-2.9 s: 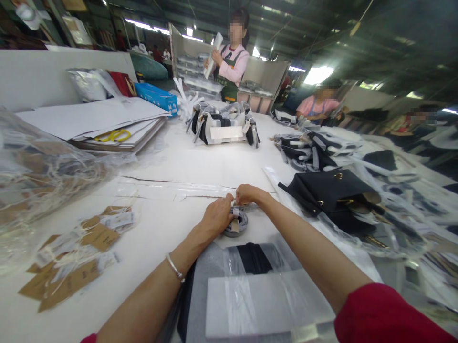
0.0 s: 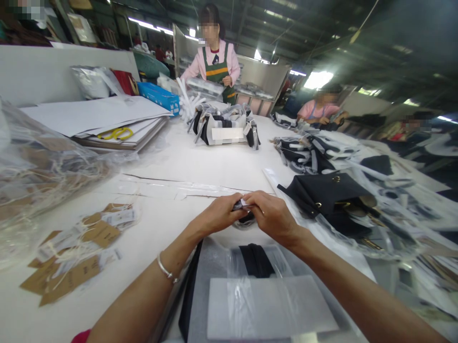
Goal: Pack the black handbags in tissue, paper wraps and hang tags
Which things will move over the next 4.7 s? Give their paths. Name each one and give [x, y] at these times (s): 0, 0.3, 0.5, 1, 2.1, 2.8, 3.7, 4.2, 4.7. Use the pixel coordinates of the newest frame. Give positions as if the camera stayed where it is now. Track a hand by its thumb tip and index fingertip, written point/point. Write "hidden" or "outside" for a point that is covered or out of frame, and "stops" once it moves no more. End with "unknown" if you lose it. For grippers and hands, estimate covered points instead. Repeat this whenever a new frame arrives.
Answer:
coiled wrapped strap: [244, 213] [247, 220] [247, 217] [250, 218] [247, 216] [243, 221] [236, 224] [235, 223] [239, 222]
left hand: [247, 212]/[249, 206] [251, 207]/[260, 205] [252, 210]/[260, 203] [252, 210]/[260, 208] [249, 214]/[254, 210] [248, 210]/[247, 206] [235, 218]/[236, 209] [232, 214]/[239, 212] [237, 214]/[238, 212]
right hand: [252, 204]/[246, 208] [260, 212]/[254, 217] [261, 212]/[256, 217] [256, 210]/[254, 212] [254, 206]/[251, 208] [252, 203]/[252, 208] [240, 214]/[236, 211] [238, 214]/[240, 215] [323, 225]/[319, 223]

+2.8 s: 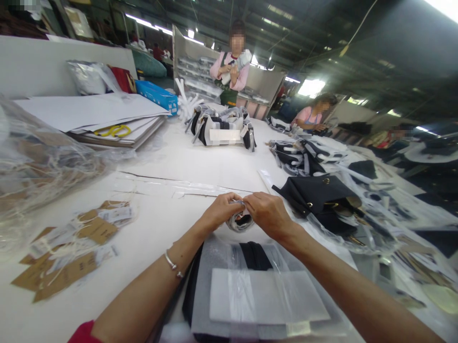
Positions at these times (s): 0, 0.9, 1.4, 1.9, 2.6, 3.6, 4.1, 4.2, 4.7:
coiled wrapped strap: [240, 218] [232, 222] [231, 222] [235, 220] [235, 217] [232, 219] stops
left hand: [245, 207]/[243, 205] [232, 216]/[232, 208] [229, 213]/[235, 210] [234, 212]/[234, 210] [238, 209]/[233, 206] [232, 212]/[233, 210] stops
right hand: [248, 201]/[248, 206] [236, 213]/[232, 210] [234, 212]/[236, 214] [314, 221]/[310, 220] [409, 281]/[407, 285] [258, 212]/[259, 202] [236, 208]/[242, 204] [236, 207]/[241, 204] [233, 210]/[239, 210]

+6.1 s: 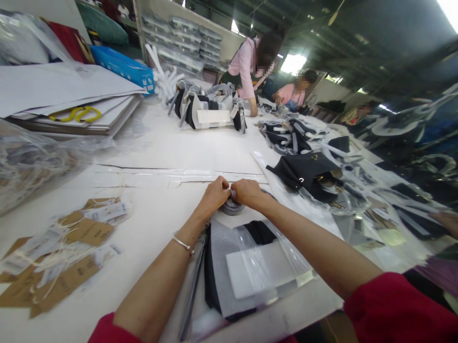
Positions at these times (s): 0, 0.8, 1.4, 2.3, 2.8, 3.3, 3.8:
tissue-wrapped black handbag: [256, 261] [256, 261] [252, 257] [273, 261] [272, 257] [271, 250] [277, 260]
coiled wrapped strap: [232, 203] [234, 198] [234, 198] [234, 198] [237, 202] [235, 203] [242, 203]
left hand: [226, 193]/[228, 188] [236, 176]/[231, 174] [287, 255]/[283, 223] [252, 265]/[241, 233] [228, 281]/[223, 266] [235, 256]/[229, 250] [246, 284]/[234, 256]
right hand: [234, 194]/[235, 192] [250, 187]/[247, 178] [280, 243]/[272, 218] [304, 232]/[293, 211] [325, 246]/[314, 242] [322, 242]/[314, 242] [338, 253]/[317, 248]

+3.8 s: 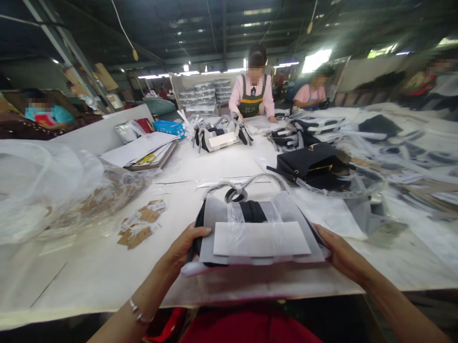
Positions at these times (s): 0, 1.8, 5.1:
tissue-wrapped black handbag: [256, 232] [230, 223] [215, 168]
coiled wrapped strap: [236, 196] [220, 197] hidden
left hand: [213, 231]/[215, 222] [191, 221]/[200, 216] [186, 165]/[189, 162]
right hand: [313, 225]/[302, 226] [264, 215]/[266, 219] [245, 156]/[254, 150]

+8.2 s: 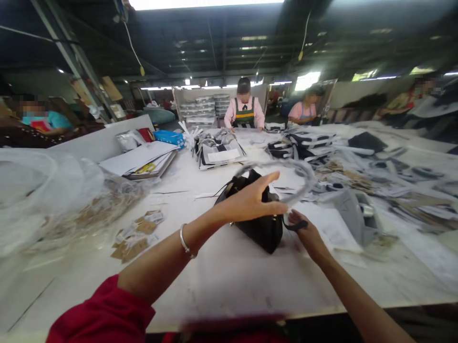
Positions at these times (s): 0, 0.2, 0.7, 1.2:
black handbag with gold hardware: [254, 217] [259, 208] [260, 204] [243, 216]
left hand: [288, 210]/[285, 181] [233, 193]/[236, 193] [240, 192]/[239, 183] [211, 216]/[210, 208]
right hand: [287, 220]/[289, 209] [298, 231]/[300, 212] [280, 215]/[281, 208] [264, 227]/[266, 201]

